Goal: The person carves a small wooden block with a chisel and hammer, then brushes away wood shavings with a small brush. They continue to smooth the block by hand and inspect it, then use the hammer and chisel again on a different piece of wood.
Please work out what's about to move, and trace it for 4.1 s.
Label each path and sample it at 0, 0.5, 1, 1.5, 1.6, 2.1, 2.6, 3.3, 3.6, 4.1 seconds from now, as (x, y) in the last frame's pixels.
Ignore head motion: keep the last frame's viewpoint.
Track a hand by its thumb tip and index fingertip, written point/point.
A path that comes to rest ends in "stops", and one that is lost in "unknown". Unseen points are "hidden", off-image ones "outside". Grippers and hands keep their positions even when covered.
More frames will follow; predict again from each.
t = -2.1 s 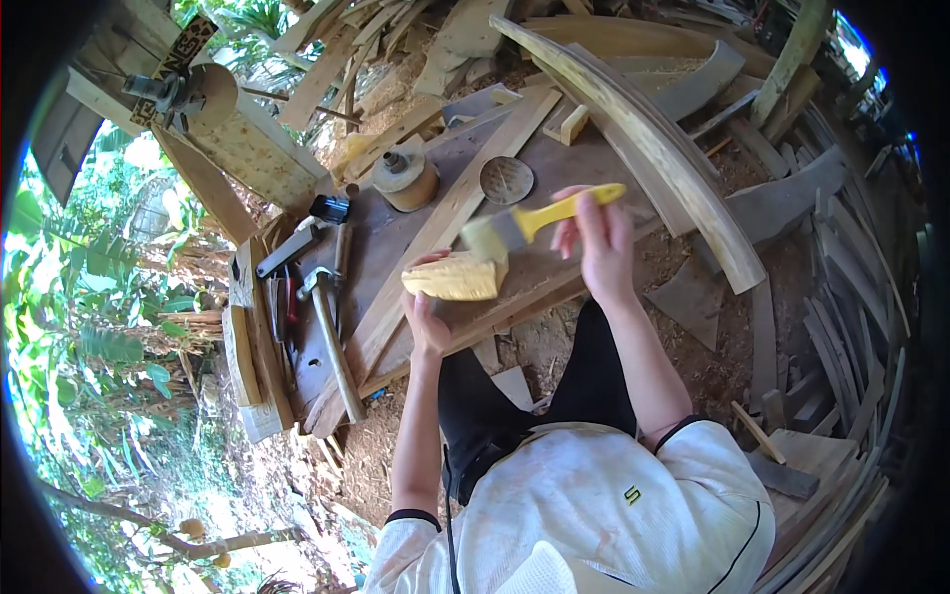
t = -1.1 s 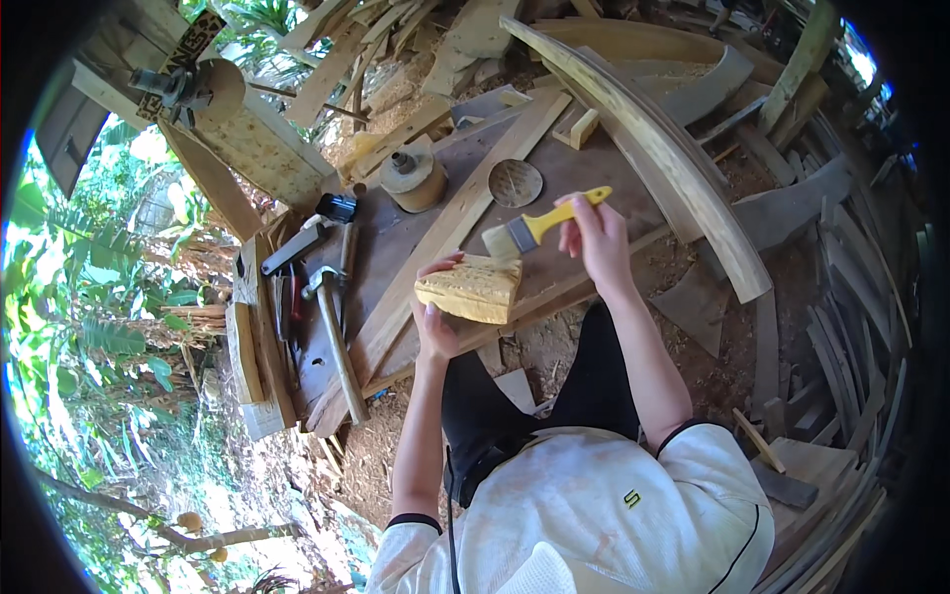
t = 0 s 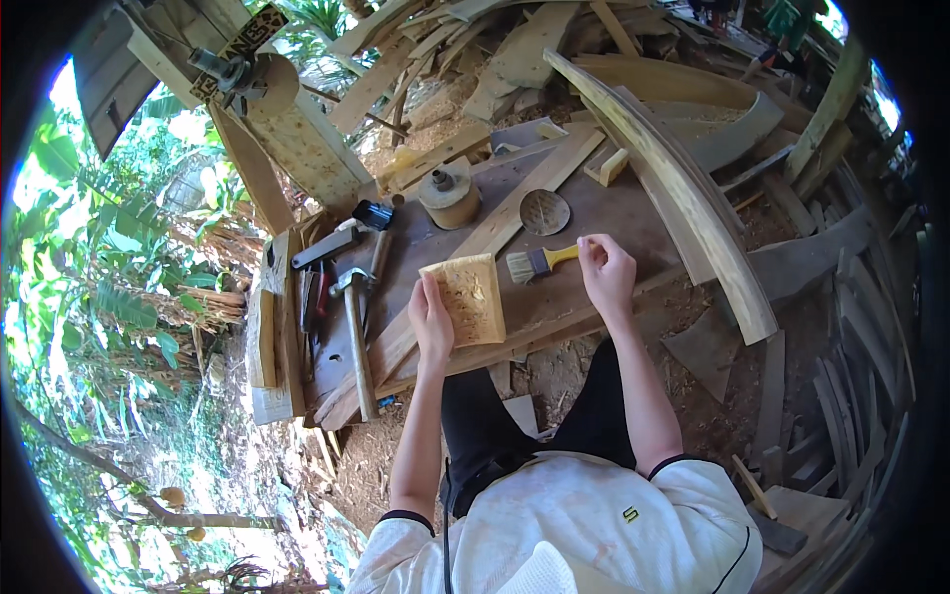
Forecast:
round brown sanding disc: (545, 212) (545, 203) (540, 204) (477, 311) (484, 288) (488, 282) (488, 299) (500, 297) (485, 298) (491, 307)
left hand: (428, 271)/(442, 286) (444, 284)/(447, 286) (444, 284)/(447, 285) (436, 285)/(449, 294) (434, 285)/(448, 296) (434, 285)/(448, 293) (433, 285)/(445, 292) (476, 308)/(457, 276) (466, 303)/(460, 261) (465, 304)/(461, 262)
right hand: (580, 239)/(588, 243) (564, 225)/(554, 207) (543, 220)/(531, 191) (483, 326)/(459, 308) (482, 319)/(461, 296) (485, 314)/(467, 286) (491, 316)/(471, 289) (502, 310)/(490, 283) (487, 308)/(478, 279) (496, 318)/(485, 293)

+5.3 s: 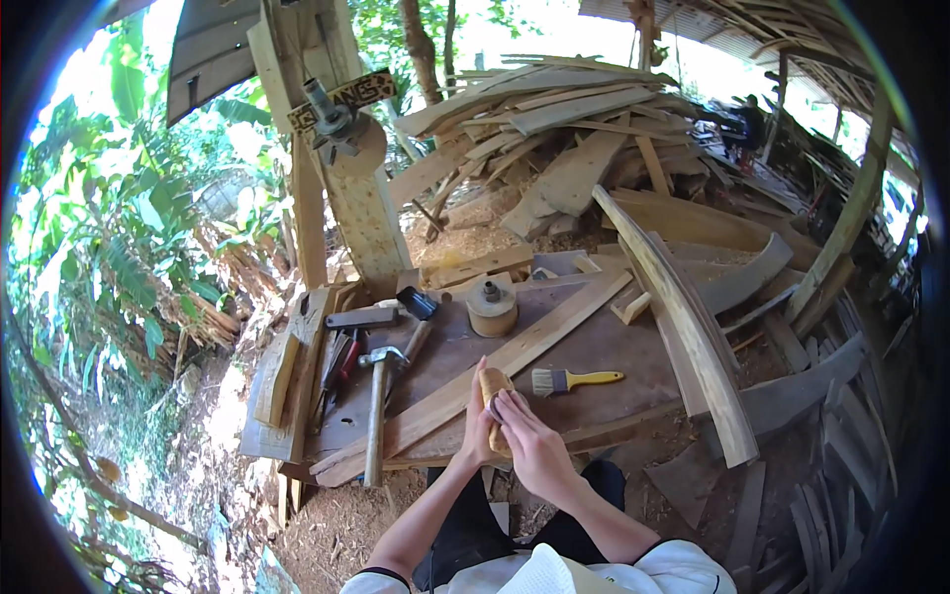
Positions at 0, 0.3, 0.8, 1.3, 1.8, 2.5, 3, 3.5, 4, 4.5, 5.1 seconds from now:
round brown sanding disc: (503, 407) (509, 410) (514, 396) (532, 391) (524, 395) (540, 421) (534, 404) (531, 393) (512, 408) (507, 372) (516, 412)
right hand: (504, 422)/(501, 392) (512, 420)/(508, 392) (517, 411)/(511, 388) (530, 396)/(519, 380) (526, 405)/(514, 390) (538, 432)/(529, 411) (533, 415)/(523, 401) (525, 395)/(514, 384) (513, 427)/(510, 396) (512, 396)/(509, 369) (520, 430)/(519, 403)

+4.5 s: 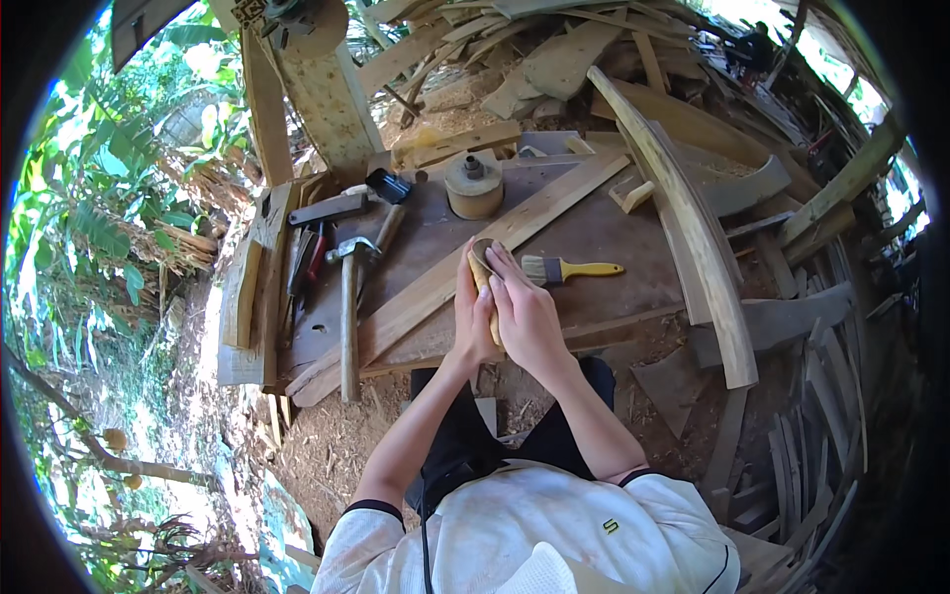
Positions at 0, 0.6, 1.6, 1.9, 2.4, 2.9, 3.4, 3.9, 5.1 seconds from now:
small carved wooden block: (488, 293) (495, 296) (495, 298) (515, 296) (534, 295) (520, 300) (522, 296) (523, 294) (521, 287)
round brown sanding disc: (491, 261) (503, 309) (512, 275) (541, 303) (571, 305) (562, 330) (529, 308) (520, 338) (512, 280)
left hand: (489, 285)/(474, 240) (487, 288)/(471, 242) (490, 286)/(473, 241) (512, 292)/(479, 238) (514, 277)/(492, 238) (486, 273)/(491, 267) (492, 272)/(487, 263) (492, 271)/(486, 263) (477, 268)/(485, 255)
right hand: (498, 290)/(494, 258) (509, 330)/(507, 298) (514, 294)/(506, 269) (538, 312)/(528, 288) (560, 305)/(549, 292) (576, 317)/(540, 305) (542, 320)/(534, 290) (531, 348)/(521, 321) (517, 297)/(510, 269)

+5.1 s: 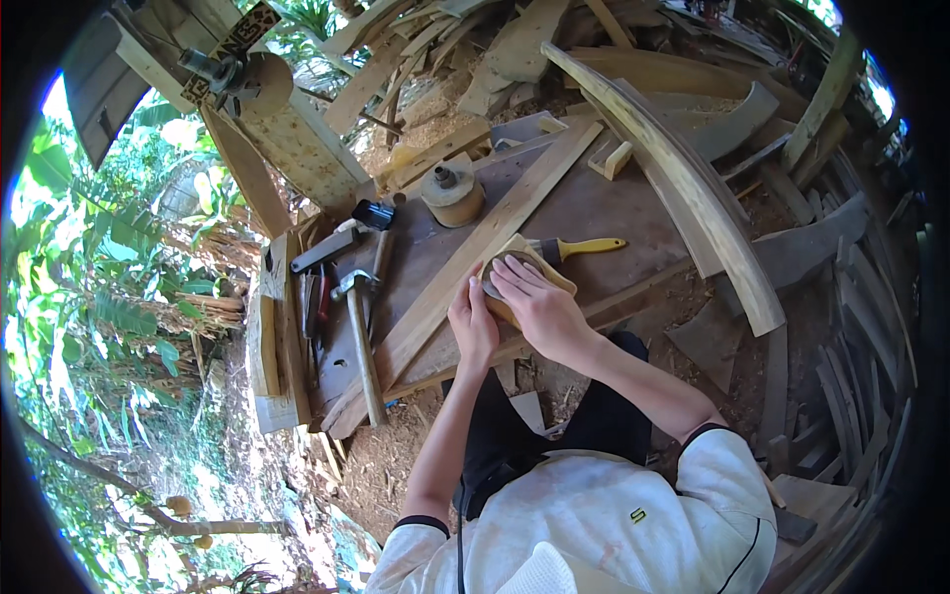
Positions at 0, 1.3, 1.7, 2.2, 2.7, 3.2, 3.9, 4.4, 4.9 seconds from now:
small carved wooden block: (522, 281) (496, 277) (502, 269) (519, 277) (522, 280) (519, 275) (523, 274) (508, 270) (507, 271)
round brown sanding disc: (511, 276) (512, 257) (483, 294) (491, 297) (522, 252) (534, 242) (499, 296) (488, 292) (492, 300)
left hand: (475, 272)/(481, 258) (505, 290)/(456, 259) (516, 298)/(492, 278) (525, 303)/(503, 278) (534, 303)/(501, 268) (529, 298)/(501, 266) (532, 303)/(502, 271) (514, 294)/(492, 273) (518, 300)/(491, 275)
right hand: (518, 292)/(506, 266) (504, 289)/(489, 264) (501, 298)/(486, 275) (503, 310)/(486, 290) (515, 283)/(498, 261) (521, 274)/(507, 257) (515, 293)/(502, 277) (504, 296)/(487, 275) (502, 307)/(490, 288)

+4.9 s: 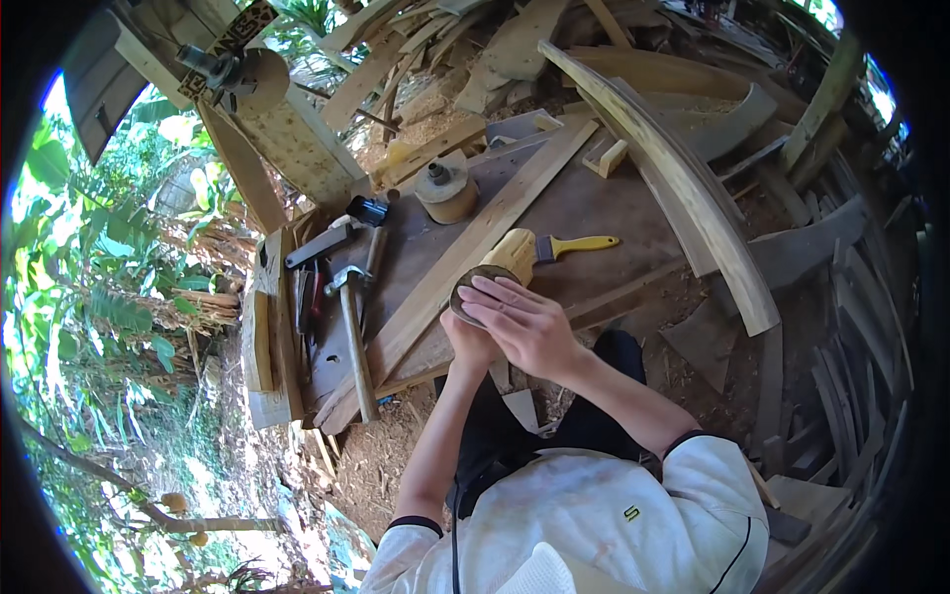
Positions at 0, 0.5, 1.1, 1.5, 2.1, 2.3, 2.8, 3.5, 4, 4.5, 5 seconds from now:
small carved wooden block: (502, 267) (501, 272) (524, 274) (483, 284) (488, 288) (495, 274) (508, 279) (489, 276) (485, 272) (498, 291) (525, 300)
round brown sanding disc: (485, 296) (542, 241) (567, 278) (511, 281) (498, 257) (480, 298) (488, 300) (487, 272) (468, 282) (495, 267) (521, 279)
left hand: (513, 296)/(486, 271) (516, 289)/(486, 265) (528, 292)/(513, 264) (497, 302)/(457, 257) (500, 309)/(472, 281) (499, 311)/(472, 283) (507, 315)/(486, 282) (495, 306)/(476, 283) (487, 306)/(471, 289) (504, 308)/(486, 282) (507, 322)/(504, 289)
right hand: (495, 303)/(484, 283) (553, 256)/(542, 235) (576, 300)/(568, 269) (516, 306)/(504, 275) (500, 286)/(484, 264) (484, 310)/(468, 290) (488, 307)/(477, 289) (480, 305)/(467, 286) (472, 302)/(455, 286) (489, 293)/(478, 276) (507, 312)/(495, 294)

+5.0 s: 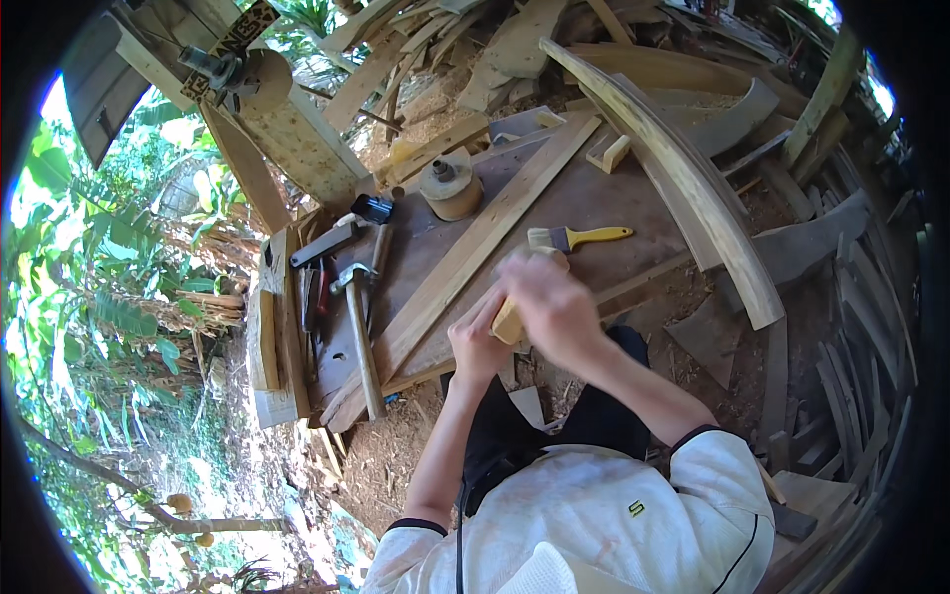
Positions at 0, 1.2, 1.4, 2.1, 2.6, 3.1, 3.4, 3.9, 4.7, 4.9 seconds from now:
round brown sanding disc: (524, 275) (562, 262) (534, 289) (508, 288) (524, 299) (541, 299) (529, 319) (529, 312) (503, 272) (507, 272)
left hand: (511, 318)/(507, 286) (545, 341)/(488, 261) (541, 338)/(471, 259) (540, 338)/(454, 263) (542, 337)/(454, 265) (541, 337)/(454, 267) (541, 337)/(457, 266) (540, 335)/(463, 261) (544, 336)/(440, 271) (544, 334)/(438, 272)
right hand: (511, 308)/(498, 290) (559, 275)/(550, 257) (539, 297)/(525, 279) (512, 303)/(498, 285) (525, 317)/(514, 296) (538, 327)/(525, 303) (533, 332)/(519, 313) (533, 329)/(519, 307) (501, 282)/(494, 273) (501, 285)/(496, 278)

